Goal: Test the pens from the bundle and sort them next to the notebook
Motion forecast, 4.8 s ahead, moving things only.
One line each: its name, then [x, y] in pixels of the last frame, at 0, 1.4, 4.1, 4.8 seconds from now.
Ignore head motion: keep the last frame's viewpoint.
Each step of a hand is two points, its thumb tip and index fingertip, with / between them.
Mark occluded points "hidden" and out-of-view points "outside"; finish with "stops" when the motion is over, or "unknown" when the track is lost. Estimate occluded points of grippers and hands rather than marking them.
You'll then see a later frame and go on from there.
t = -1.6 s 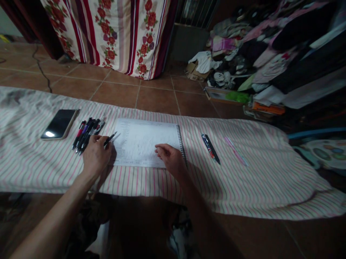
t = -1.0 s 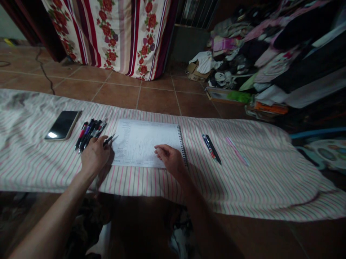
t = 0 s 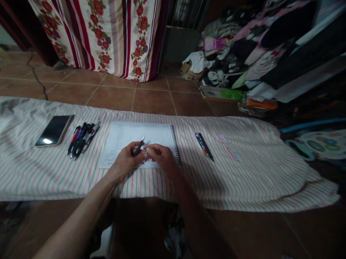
black pen: [139, 147] [149, 151] [145, 151] [147, 153]
clear pen cap with black clip: [142, 141] [157, 146] [153, 147] [155, 149]
left hand: [150, 152]/[145, 145] [147, 157]/[149, 155] [143, 155]/[147, 155] [144, 158]/[150, 154]
right hand: [147, 149]/[144, 149] [163, 141]/[159, 138] [157, 144]/[155, 142] [158, 142]/[162, 153]

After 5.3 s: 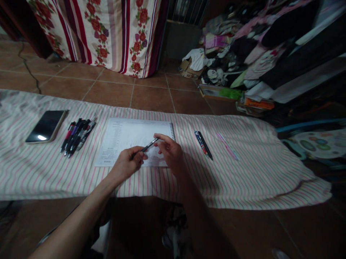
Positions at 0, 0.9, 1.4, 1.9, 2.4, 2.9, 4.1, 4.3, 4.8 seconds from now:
black pen: [145, 149] [147, 150] [146, 150] [145, 157] [146, 159] [143, 153] [130, 137] [130, 137] [134, 139]
clear pen cap with black clip: [154, 142] [154, 143] [154, 142] [154, 144] [163, 140] [163, 140] [154, 141] [153, 141] [150, 143]
left hand: [146, 153]/[148, 155] [145, 153]/[148, 155] [148, 154]/[150, 155] [150, 156]/[154, 158] [152, 159]/[153, 160] [147, 149]/[149, 149] [131, 138]/[129, 135] [130, 138]/[129, 136] [132, 139]/[130, 138]
right hand: [158, 142]/[155, 135] [158, 141]/[156, 137] [158, 140]/[156, 138] [158, 139]/[156, 139] [169, 135]/[166, 135] [168, 136]/[165, 135] [157, 140]/[156, 140] [157, 140]/[157, 140] [153, 143]/[153, 143]

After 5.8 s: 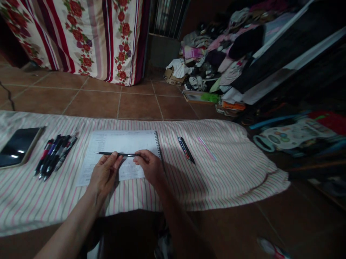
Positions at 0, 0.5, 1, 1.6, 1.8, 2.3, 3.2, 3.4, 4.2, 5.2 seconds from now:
black pen: [119, 155] [118, 157] [123, 155] [135, 167] [135, 164] [136, 164] [135, 165] [135, 165] [134, 164] [136, 167]
clear pen cap with black clip: [134, 155] [133, 158] [139, 150] [145, 151] [143, 151] [143, 153] [144, 151] [144, 150] [143, 148] [141, 148]
left hand: [115, 155]/[113, 156] [117, 157]/[114, 158] [129, 157]/[123, 154] [132, 169]/[136, 164] [137, 169]/[135, 168] [139, 170]/[137, 175] [138, 167]/[139, 170] [136, 166]/[139, 171] [137, 167]/[138, 172] [139, 166]/[141, 172]
right hand: [136, 157]/[135, 155] [137, 160]/[136, 158] [140, 150]/[143, 146] [146, 152]/[145, 142] [142, 152]/[141, 145] [143, 151]/[141, 149] [143, 150]/[142, 148] [144, 149]/[141, 147] [141, 153]/[140, 149] [142, 151]/[138, 150]

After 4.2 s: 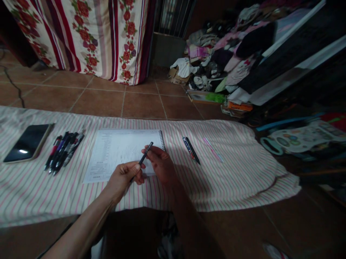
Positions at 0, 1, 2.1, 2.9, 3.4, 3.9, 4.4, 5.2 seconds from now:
black pen: [141, 163] [142, 165] [140, 162] [138, 168] [137, 169] [138, 166] stops
clear pen cap with black clip: [149, 147] [147, 147] [142, 143] [132, 151] [132, 151] [130, 150] [137, 148] [134, 148]
left hand: [143, 165]/[145, 170] [145, 165]/[147, 171] [143, 161]/[148, 166] [133, 152]/[133, 152] [135, 153]/[134, 155] [135, 151]/[131, 155] [136, 151]/[136, 152] [136, 152]/[137, 150]
right hand: [148, 152]/[146, 148] [149, 150]/[144, 149] [140, 156]/[137, 155] [135, 163]/[133, 169] [135, 165]/[132, 169] [138, 171]/[136, 168] [144, 168]/[140, 171] [142, 167]/[137, 175]

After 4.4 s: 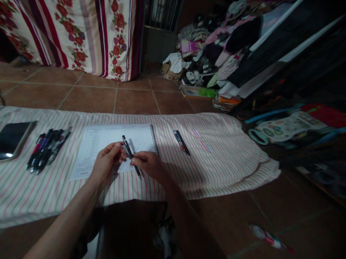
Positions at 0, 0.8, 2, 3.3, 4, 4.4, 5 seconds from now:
black pen: [132, 157] [129, 158] [128, 159] [123, 161] [126, 160] [125, 160] [128, 157]
clear pen cap with black clip: [125, 141] [122, 141] [121, 142] [114, 146] [118, 143] [118, 144] [124, 140]
left hand: [123, 143]/[125, 145] [124, 145]/[125, 143] [124, 145]/[126, 142] [121, 144]/[122, 147] [121, 143]/[123, 142] [121, 145]/[122, 144] [132, 150]/[133, 147]
right hand: [132, 161]/[129, 164] [131, 159]/[126, 168] [127, 161]/[125, 165] [124, 165]/[124, 171] [125, 163]/[123, 171] [125, 163]/[123, 172] [129, 161]/[124, 167]

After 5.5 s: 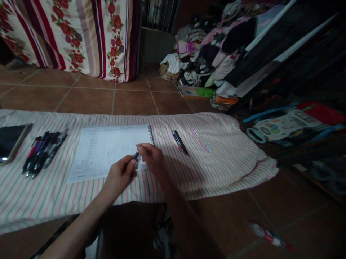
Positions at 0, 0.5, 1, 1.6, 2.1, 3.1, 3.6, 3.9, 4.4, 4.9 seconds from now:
black pen: [131, 163] [134, 166] [131, 174] [130, 169] [128, 166] [122, 158] [123, 158] [124, 157] [124, 159] [125, 161]
left hand: [137, 160]/[137, 163] [141, 161]/[141, 168] [140, 162]/[141, 172] [130, 159]/[135, 158] [127, 156]/[130, 154] [117, 150]/[121, 145] [119, 149]/[123, 144] [121, 149]/[123, 145] [123, 150]/[125, 149] [126, 149]/[125, 152]
right hand: [139, 147]/[137, 147] [140, 148]/[140, 156] [147, 144]/[140, 145] [142, 147]/[144, 143] [136, 154]/[132, 154] [131, 158]/[130, 160] [127, 163]/[127, 162] [126, 163]/[127, 162] [124, 163]/[123, 164] [124, 163]/[123, 169]

